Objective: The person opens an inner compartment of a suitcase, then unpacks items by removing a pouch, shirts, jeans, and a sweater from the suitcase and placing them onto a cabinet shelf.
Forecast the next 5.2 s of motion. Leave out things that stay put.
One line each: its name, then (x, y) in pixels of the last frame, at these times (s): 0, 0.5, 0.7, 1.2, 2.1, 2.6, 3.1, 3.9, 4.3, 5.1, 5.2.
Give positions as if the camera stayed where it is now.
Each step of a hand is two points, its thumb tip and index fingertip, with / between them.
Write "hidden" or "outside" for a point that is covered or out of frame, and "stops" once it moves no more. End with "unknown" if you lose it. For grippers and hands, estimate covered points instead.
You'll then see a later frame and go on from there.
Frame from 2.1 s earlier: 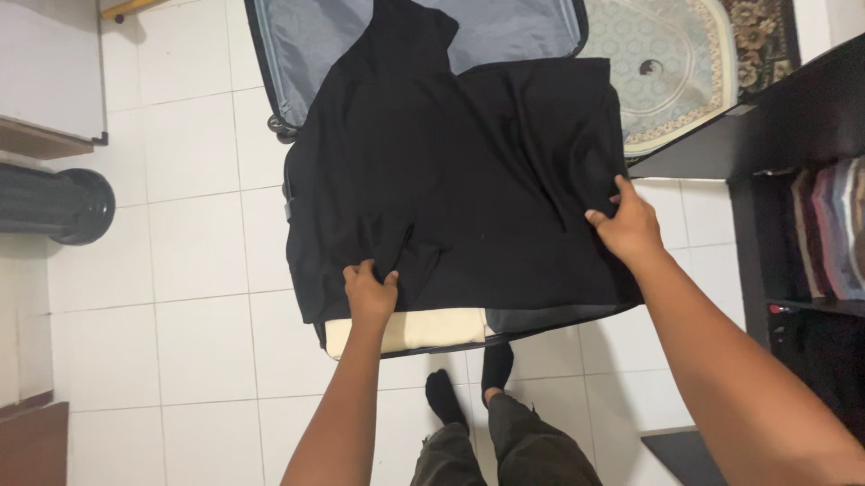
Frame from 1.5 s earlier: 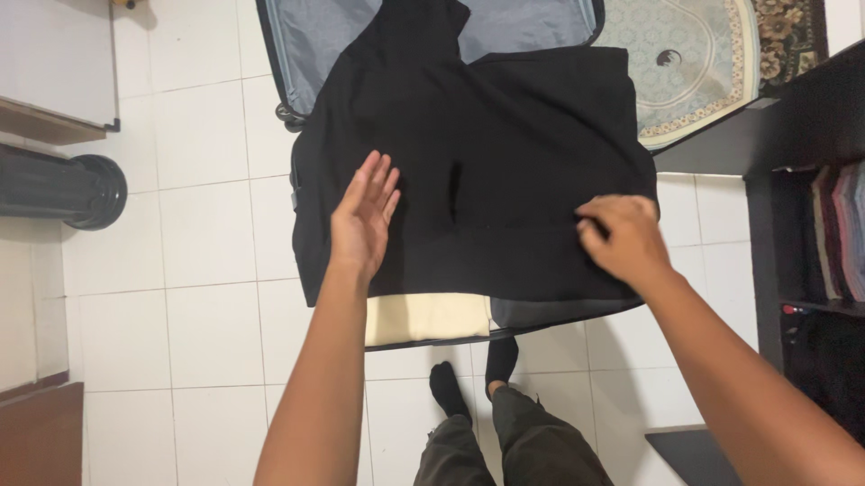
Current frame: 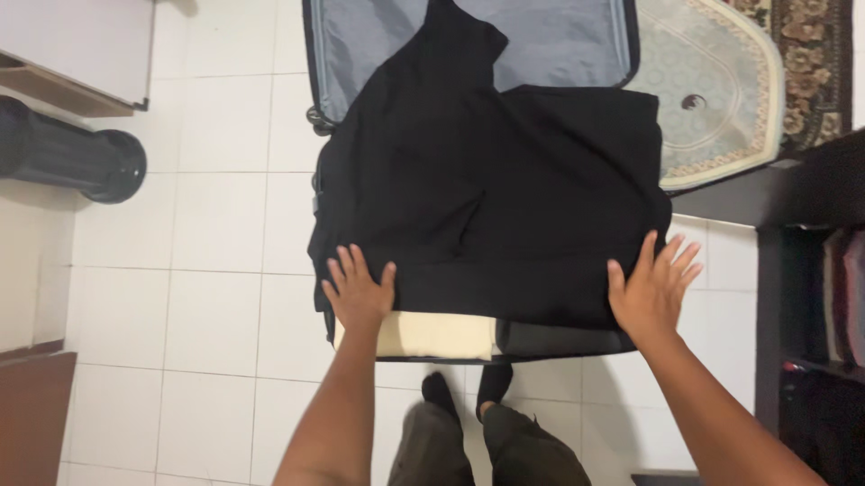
black shirt: (487, 203) (466, 230) (478, 231) (490, 223) (468, 235) (466, 223) (472, 230) (515, 232) (522, 224) (580, 292) (592, 312)
left hand: (400, 267)/(359, 245) (427, 178)/(400, 148) (422, 151)/(399, 127) (417, 77)/(394, 83) (345, 225)/(337, 245) (371, 254)/(357, 261) (356, 254)/(346, 258) (572, 294)/(578, 261) (508, 267)/(495, 224) (548, 323)/(536, 288) (536, 338)/(520, 290)
right hand: (606, 268)/(638, 232) (547, 198)/(558, 156) (567, 165)/(571, 127) (585, 142)/(590, 129) (581, 224)/(586, 212) (457, 236)/(468, 199) (357, 225)/(379, 199) (603, 216)/(573, 223) (576, 250)/(594, 215) (574, 335)/(556, 318) (584, 359)/(586, 335)

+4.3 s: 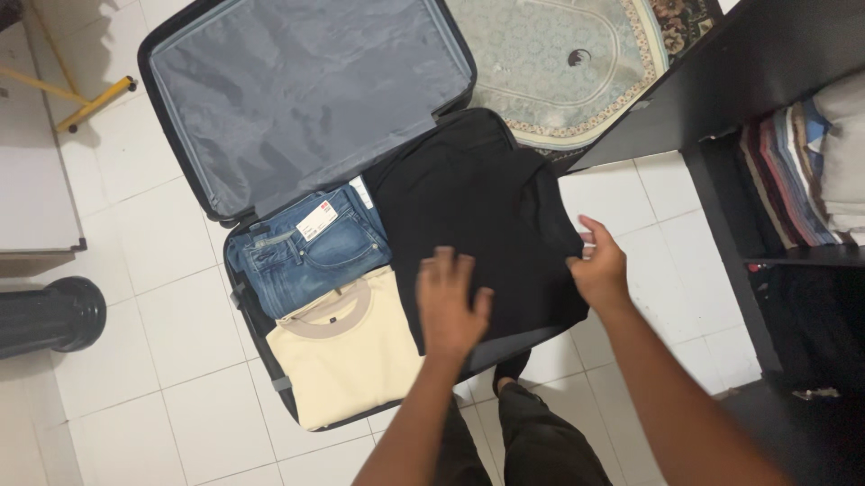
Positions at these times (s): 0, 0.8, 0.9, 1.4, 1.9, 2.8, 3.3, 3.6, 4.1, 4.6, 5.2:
black shirt: (497, 250) (552, 299) (570, 313) (535, 380) (563, 429) outside hidden hidden hidden hidden hidden
left hand: (491, 296)/(469, 256) (541, 348)/(523, 313) (531, 366)/(508, 318) (472, 375)/(474, 360) (543, 470)/(565, 424) unknown
right hand: (559, 266)/(569, 227) (574, 355)/(555, 339) (589, 379)/(589, 352) (559, 483)/(587, 435) outside unknown

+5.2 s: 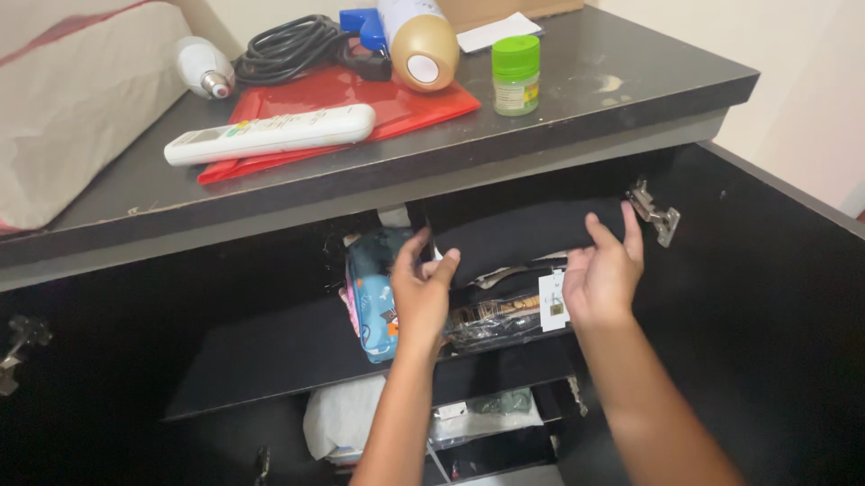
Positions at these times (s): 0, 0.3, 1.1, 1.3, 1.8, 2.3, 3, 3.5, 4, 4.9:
left hand: (453, 256)/(429, 232) (494, 245)/(480, 217) (502, 174)/(486, 156) (510, 300)/(494, 258) (449, 478)/(417, 442) outside unknown
right hand: (588, 227)/(619, 203) (585, 285)/(610, 247) (542, 240)/(554, 207) (531, 316)/(556, 272) (463, 458)/(458, 404) outside unknown

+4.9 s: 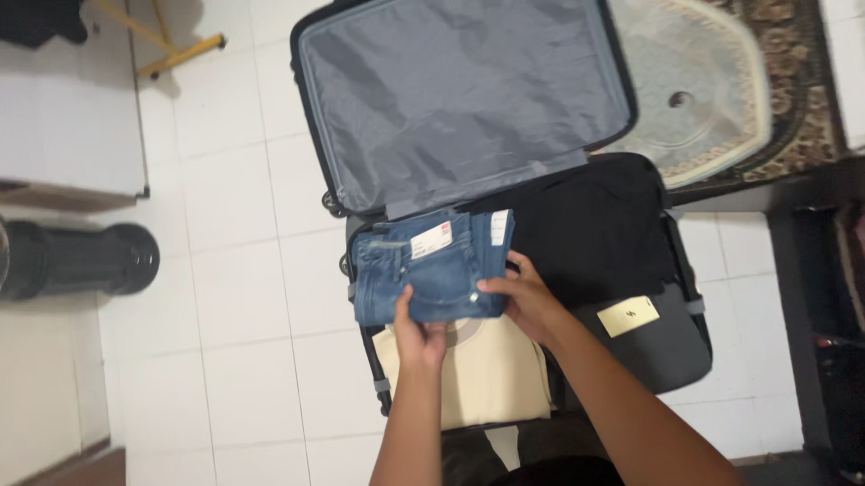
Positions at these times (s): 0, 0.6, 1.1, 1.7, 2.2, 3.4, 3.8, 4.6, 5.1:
folded blue jeans: (432, 267) (475, 420) outside outside outside hidden outside hidden hidden
left hand: (409, 288)/(416, 280) (404, 383)/(434, 348) (471, 470)/(545, 457) outside unknown
right hand: (487, 279)/(499, 255) (517, 440)/(502, 378) outside outside outside unknown

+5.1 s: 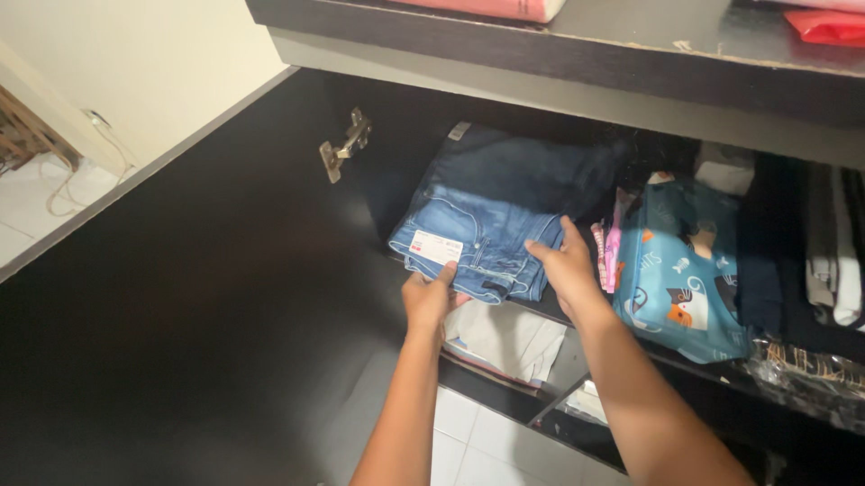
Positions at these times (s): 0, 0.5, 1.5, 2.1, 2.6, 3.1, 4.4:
folded blue jeans: (507, 213) (505, 211) (564, 277) stops
left hand: (452, 263)/(450, 265) (464, 271)/(461, 290) outside outside unknown
right hand: (529, 244)/(561, 215) (529, 253)/(565, 221) outside/(467, 479) outside unknown

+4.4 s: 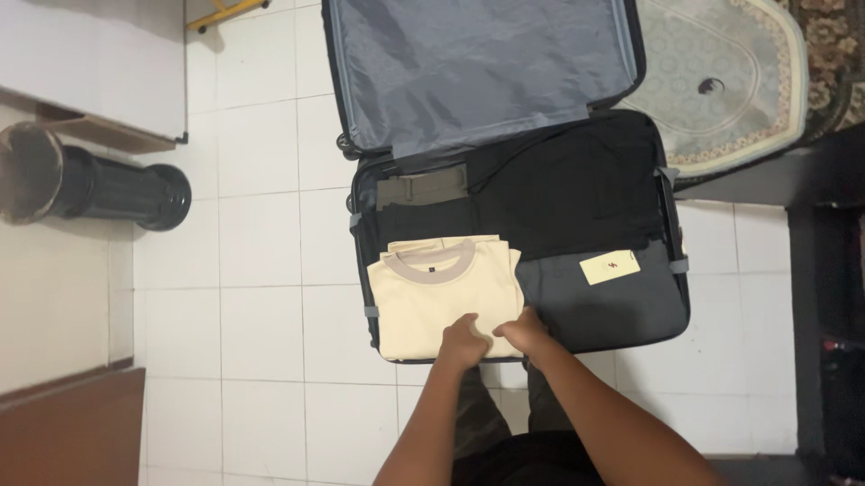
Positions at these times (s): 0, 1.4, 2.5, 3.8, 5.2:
cream sweater: (446, 300) (735, 408) outside outside hidden
left hand: (487, 341)/(472, 315) outside/(801, 485) outside outside unknown
right hand: (496, 332)/(519, 316) (758, 392)/(670, 362) outside outside unknown

